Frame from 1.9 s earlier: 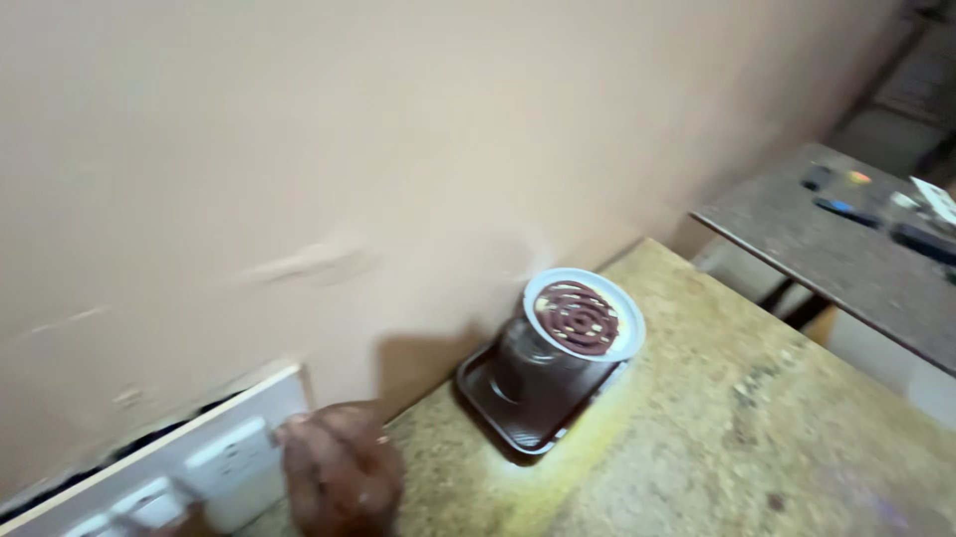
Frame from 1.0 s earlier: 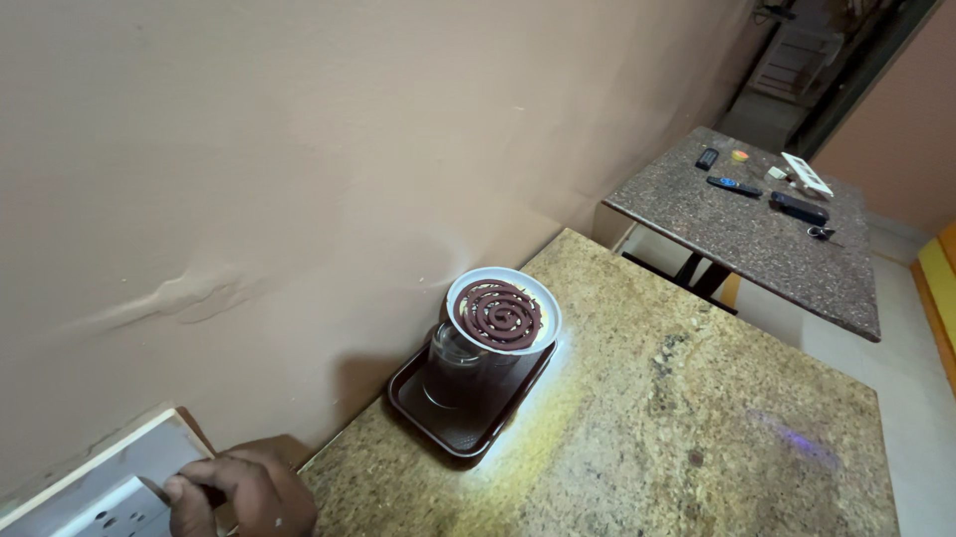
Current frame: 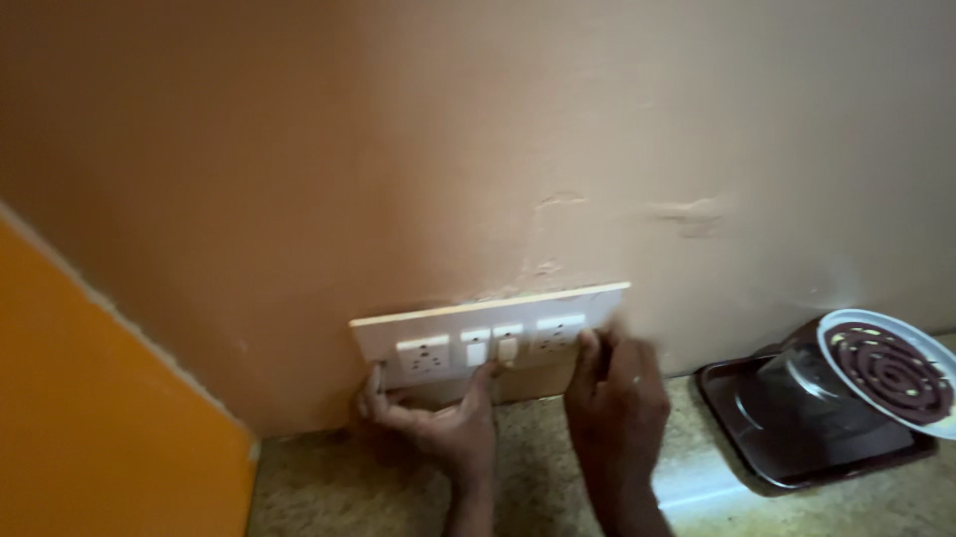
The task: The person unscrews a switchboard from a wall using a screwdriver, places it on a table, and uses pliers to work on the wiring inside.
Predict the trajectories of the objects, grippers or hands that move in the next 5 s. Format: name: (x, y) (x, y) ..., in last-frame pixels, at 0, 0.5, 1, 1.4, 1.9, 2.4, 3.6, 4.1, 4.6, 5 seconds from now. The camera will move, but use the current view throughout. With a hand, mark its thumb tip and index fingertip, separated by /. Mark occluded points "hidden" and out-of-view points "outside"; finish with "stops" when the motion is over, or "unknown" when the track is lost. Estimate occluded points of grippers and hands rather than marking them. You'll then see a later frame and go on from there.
yellow screwdriver: hidden outside (611, 437) (612, 410) (605, 402) (606, 408) (611, 411) (606, 400) (595, 384) (599, 388)
white switchboard panel: (490, 339) (479, 338) (475, 342) (472, 344) (470, 342) (475, 347) (473, 350) (482, 353) (478, 349) (472, 354)
metal screw: (551, 337) (572, 339) (572, 339) (572, 339) (566, 336) (572, 339) stops
left hand: (493, 360)/(375, 370) (489, 362)/(351, 375) (486, 367)/(349, 375) (484, 372)/(346, 382) (480, 373)/(343, 386) (485, 370)/(347, 386) (487, 382)/(351, 387) (491, 377)/(356, 389) (489, 375)/(350, 389) (484, 381)/(345, 392)
right hand: (589, 335)/(600, 346) (572, 482)/(609, 495) (619, 462)/(618, 445) (598, 407)/(619, 385) (594, 396)/(611, 376) (597, 401)/(615, 380) (591, 385)/(596, 400) (600, 396)/(604, 412) (602, 380)/(606, 396) (609, 384)/(618, 402)

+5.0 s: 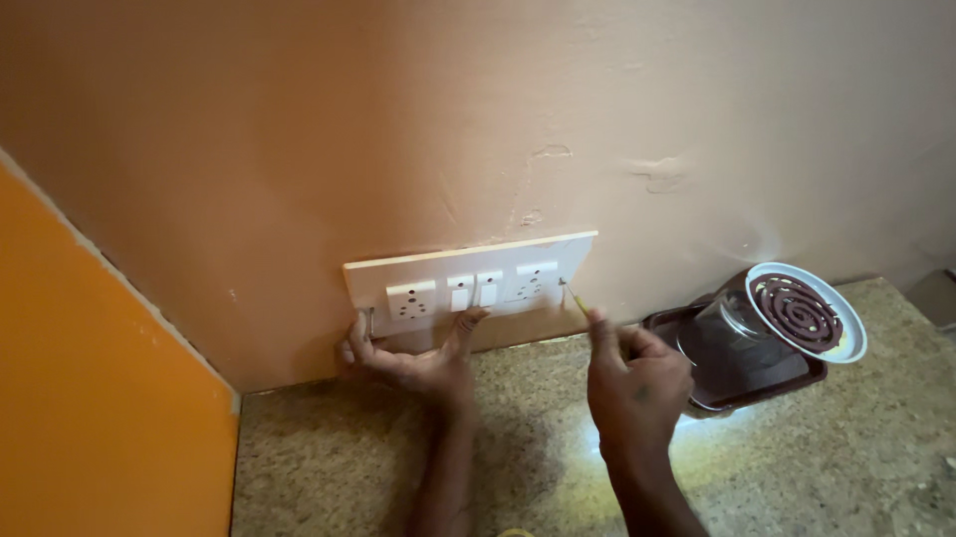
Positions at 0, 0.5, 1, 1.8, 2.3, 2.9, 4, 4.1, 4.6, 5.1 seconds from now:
yellow screwdriver: (587, 315) (610, 340) (604, 333) (594, 330) (581, 315) (578, 316) (625, 307) (621, 309) (454, 376) (441, 367)
white switchboard panel: (474, 285) (476, 282) (477, 279) (481, 281) (481, 283) (477, 273) (515, 256) (515, 260) (532, 268) (532, 268)
metal screw: (563, 282) (565, 280) (565, 276) (564, 279) (561, 277) (561, 268) (606, 265) (606, 270) (617, 265) (617, 265)
metal screw: (370, 318) (370, 318) (370, 318) (370, 318) (370, 318) (370, 318) (408, 283) stops
left hand: (483, 309)/(355, 315) (483, 307)/(356, 312) (484, 304)/(356, 308) (480, 306)/(354, 313) (478, 303)/(354, 307) (475, 291)/(350, 294) (379, 283)/(412, 292) (384, 280)/(419, 292) (385, 276)/(414, 288) (383, 279)/(411, 289)
right hand: (594, 316)/(600, 335) (592, 324)/(616, 325) (580, 321)/(608, 318) (575, 318)/(588, 333) (577, 321)/(593, 344) (594, 302)/(567, 328) (619, 318)/(618, 338) (625, 314)/(628, 340) (447, 389)/(459, 372) (436, 379)/(453, 326)

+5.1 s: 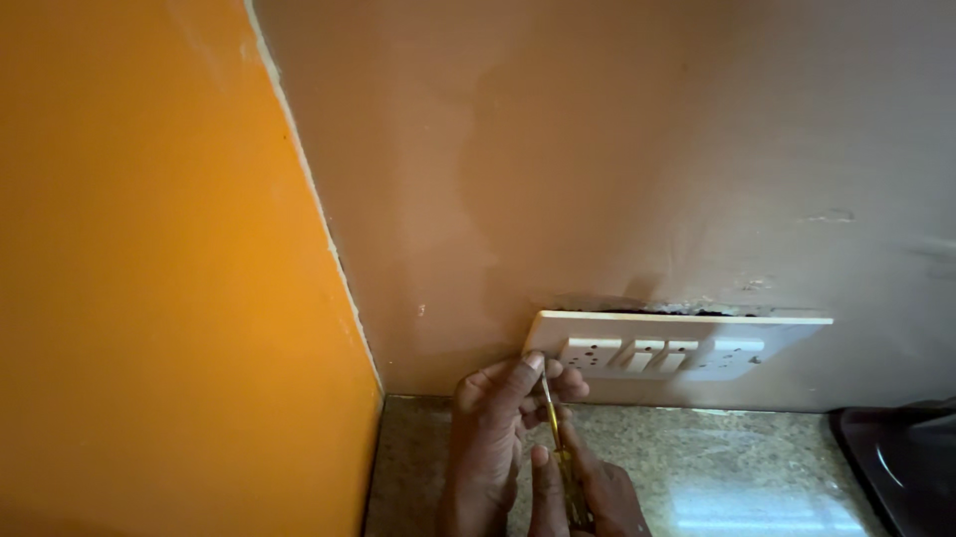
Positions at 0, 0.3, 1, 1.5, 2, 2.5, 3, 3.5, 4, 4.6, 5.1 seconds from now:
yellow screwdriver: (560, 445) (550, 442) (550, 428) (551, 433) (568, 425) (560, 438) (564, 425) (561, 428) (565, 434) (571, 451) (574, 460)
metal screw: (542, 365) (538, 367) (544, 364) (551, 369) (562, 375) (547, 396) (551, 382) (544, 383) (549, 383) (559, 382) (559, 396)
left hand: (528, 361)/(551, 371) (522, 356)/(546, 366) (526, 362)/(553, 383) (562, 393)/(571, 403) (566, 397)/(582, 387) (557, 404)/(565, 399) (558, 392)/(564, 389) (554, 400)/(559, 389) (565, 397)/(570, 410) (580, 403)/(581, 405) (579, 408)/(578, 409)
right hand: (553, 456)/(574, 403) (538, 454)/(553, 417) (563, 451)/(559, 428) (539, 439)/(534, 426) (568, 436)/(534, 443) (561, 449)/(539, 459) (567, 435)/(542, 466) (567, 441)/(535, 471) (576, 435)/(541, 455) (584, 436)/(573, 456) (588, 445)/(574, 459)

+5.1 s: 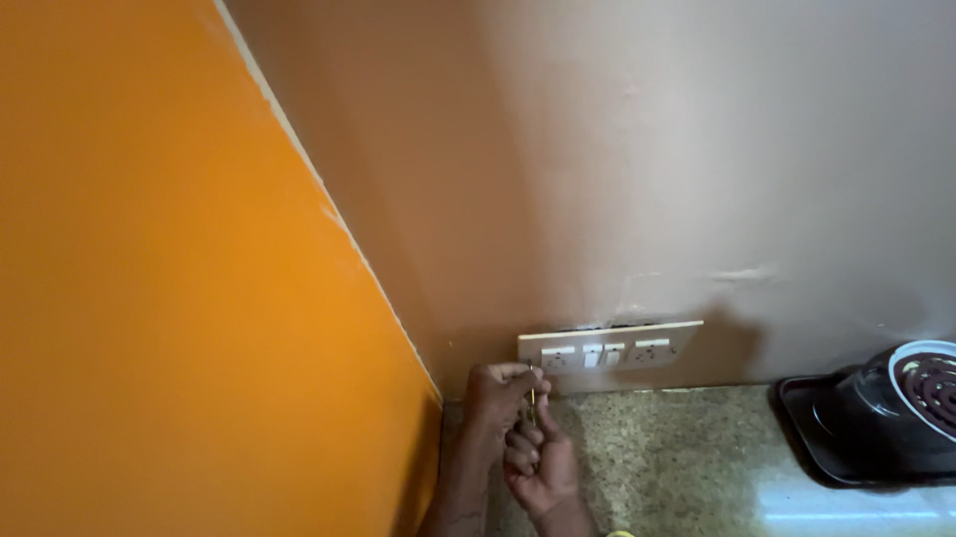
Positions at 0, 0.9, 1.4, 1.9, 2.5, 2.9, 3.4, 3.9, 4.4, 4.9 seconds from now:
right hand: (545, 396)/(531, 405) (552, 396)/(544, 417) (551, 398)/(532, 415) (542, 400)/(524, 427) (528, 406)/(540, 401) (531, 407)/(542, 407) (539, 400)/(514, 415) (537, 399)/(530, 406) (531, 406)/(535, 403) (538, 397)/(516, 408)

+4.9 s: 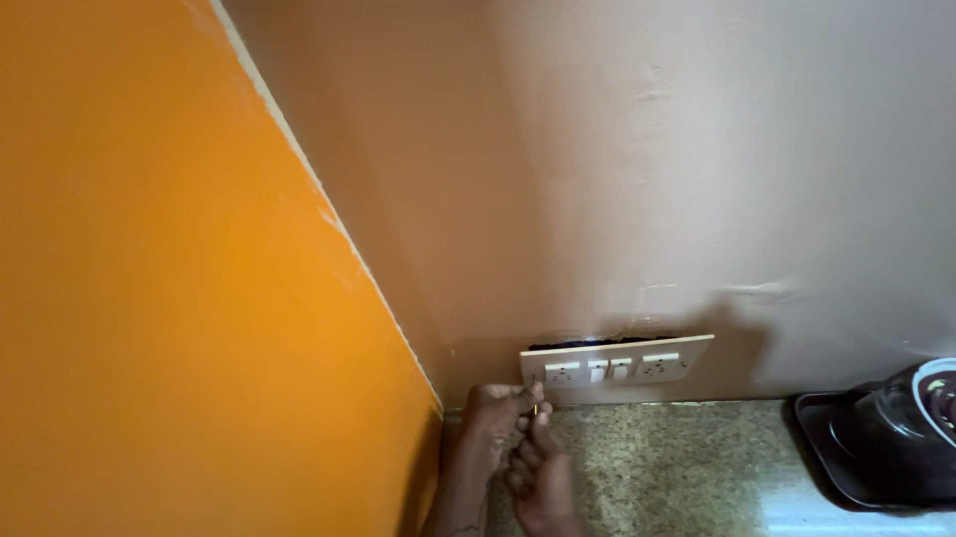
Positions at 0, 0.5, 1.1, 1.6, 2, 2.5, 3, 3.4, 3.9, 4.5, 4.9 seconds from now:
right hand: (545, 415)/(522, 426) (554, 406)/(540, 415) (541, 416)/(519, 428) (537, 414)/(522, 434) (530, 410)/(524, 420) (525, 399)/(507, 417) (536, 410)/(524, 408) (553, 396)/(537, 404) (550, 407)/(532, 423) (556, 408)/(533, 417) (542, 409)/(528, 424)

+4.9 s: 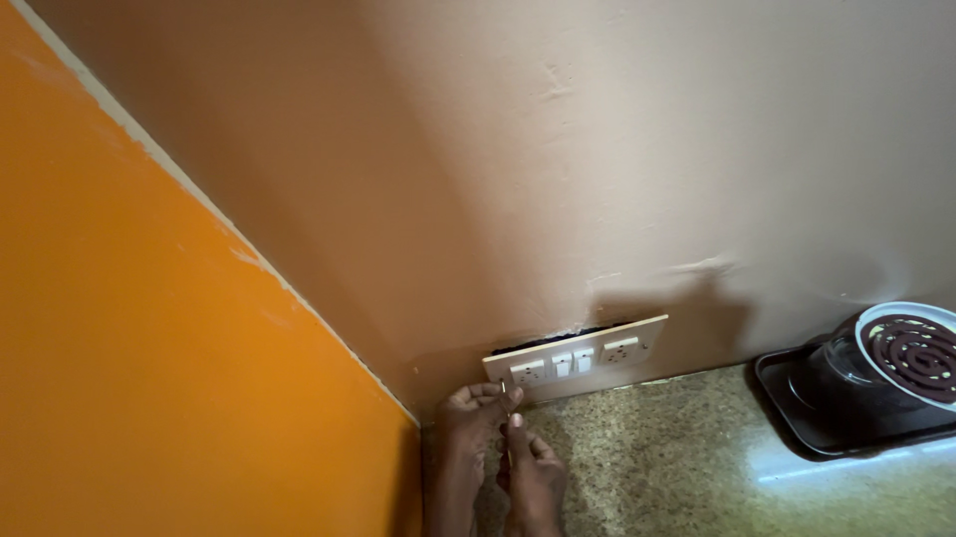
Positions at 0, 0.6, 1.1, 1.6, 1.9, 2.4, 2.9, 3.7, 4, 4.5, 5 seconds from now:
left hand: (514, 391)/(501, 390) (512, 397)/(510, 394) (510, 395)/(511, 393) (507, 386)/(515, 396) (505, 393)/(513, 401) (507, 390)/(512, 388) (511, 392)/(513, 389) (511, 384)/(516, 396) (510, 385)/(519, 392) (514, 390)/(519, 405) (512, 389)/(522, 391)
right hand: (514, 420)/(503, 439) (518, 430)/(508, 439) (511, 430)/(507, 429) (506, 422)/(499, 439) (518, 419)/(498, 438) (507, 430)/(497, 426) (518, 427)/(501, 437) (507, 416)/(497, 437) (526, 407)/(503, 423) (515, 417)/(505, 431) (528, 408)/(514, 421)

